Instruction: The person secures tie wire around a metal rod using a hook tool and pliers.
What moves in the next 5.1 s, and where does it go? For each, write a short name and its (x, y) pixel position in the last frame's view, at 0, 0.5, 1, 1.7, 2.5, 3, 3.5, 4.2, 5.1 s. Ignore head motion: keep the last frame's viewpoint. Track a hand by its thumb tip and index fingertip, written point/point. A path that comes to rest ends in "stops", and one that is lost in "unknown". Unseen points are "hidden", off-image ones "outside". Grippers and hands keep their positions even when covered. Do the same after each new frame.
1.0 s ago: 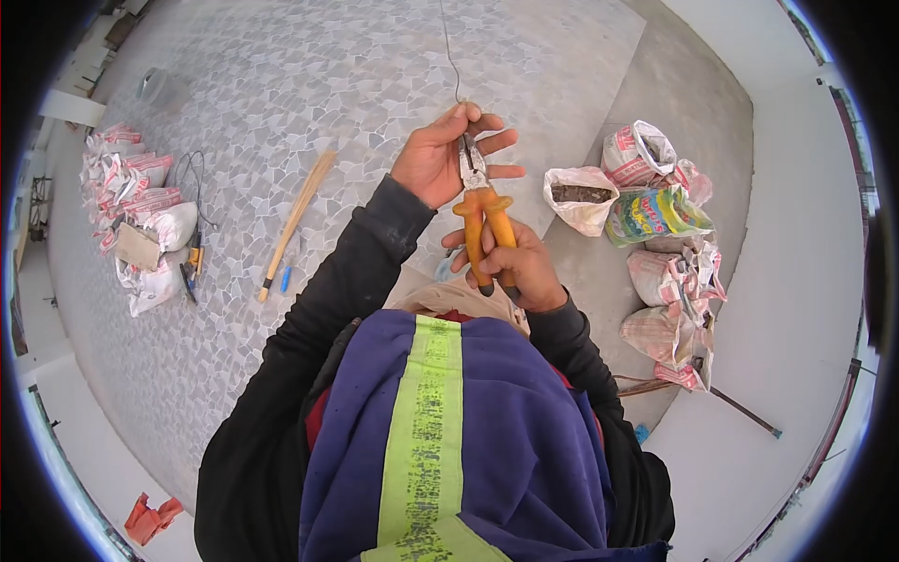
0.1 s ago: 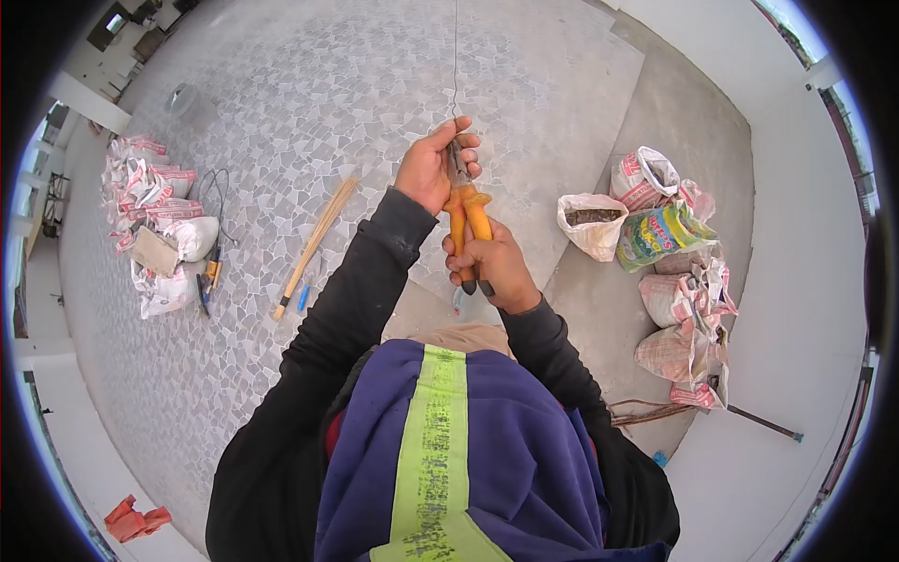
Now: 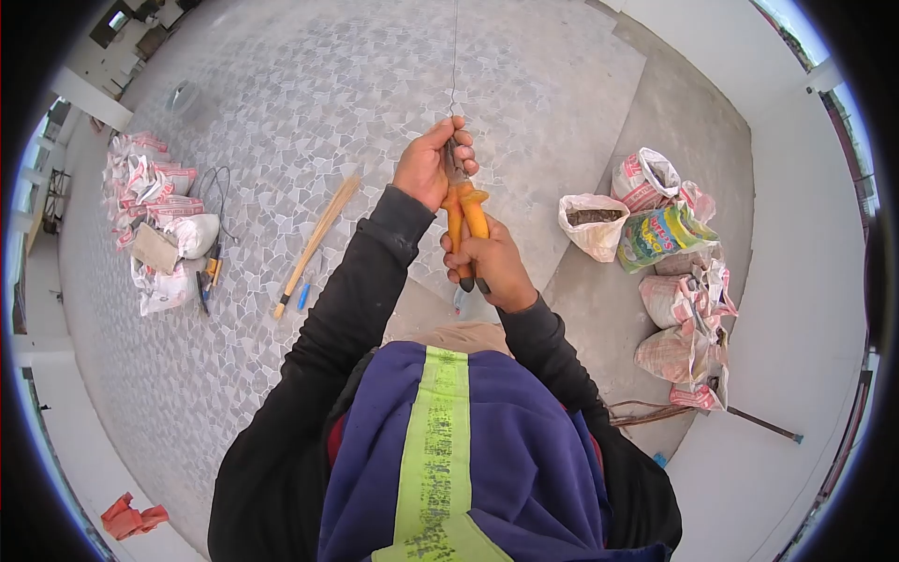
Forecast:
orange-handled pliers: (462, 197) (475, 202) (511, 202) (591, 227) outside (738, 552) outside (629, 144) (682, 175)
long thin tie wire: (454, 81) (465, 41) (488, 35) (594, 86) (726, 21) (761, 14) (695, 53) (586, 32) (744, 68)
left hand: (453, 118)/(465, 120) (459, 81)/(475, 81) (488, 83)/(496, 83) (597, 125)/(600, 137) (742, 62)/(749, 70) (801, 81)/(800, 83) (733, 110)/(732, 114) (596, 48)/(596, 49) (751, 80)/(752, 82)
right hand: (459, 256)/(452, 223) (471, 258)/(458, 221) (511, 260)/(494, 221) (568, 268)/(571, 258) outside (699, 518)/(706, 523) (621, 552)/outside (618, 146)/(619, 147) (681, 167)/(678, 169)

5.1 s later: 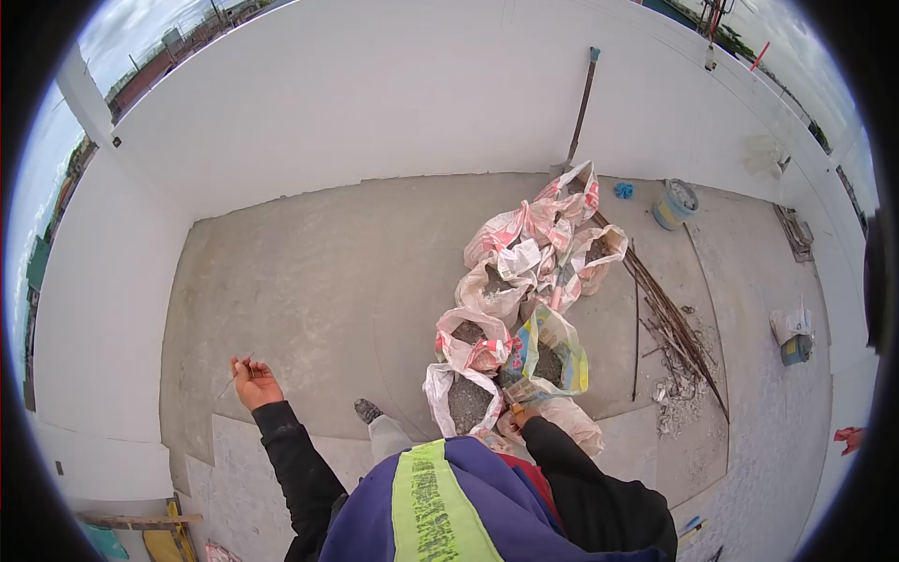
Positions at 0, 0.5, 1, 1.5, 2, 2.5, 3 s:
orange-handled pliers: (515, 409) (485, 216) (516, 22) outside (438, 15) (255, 142) (241, 149)
long thin tie wire: (225, 389) (212, 199) (222, 138) (232, 148) (238, 152) (224, 178) (231, 167)
short piece of tie wire: hidden outside outside (504, 12) (400, 53) (247, 166) (247, 160)
left hand: (237, 363)/(234, 355) (227, 166)/(227, 165) (235, 121)/(234, 122) (240, 136)/(237, 138) (251, 140)/(251, 143) (225, 170)/(231, 167) (244, 160)/(250, 157)
right hand: (507, 415)/(509, 417) (477, 210)/(479, 212) (502, 21)/(502, 21) outside (429, 24)/(426, 22) (250, 162)/(248, 165) (252, 151)/(250, 159)

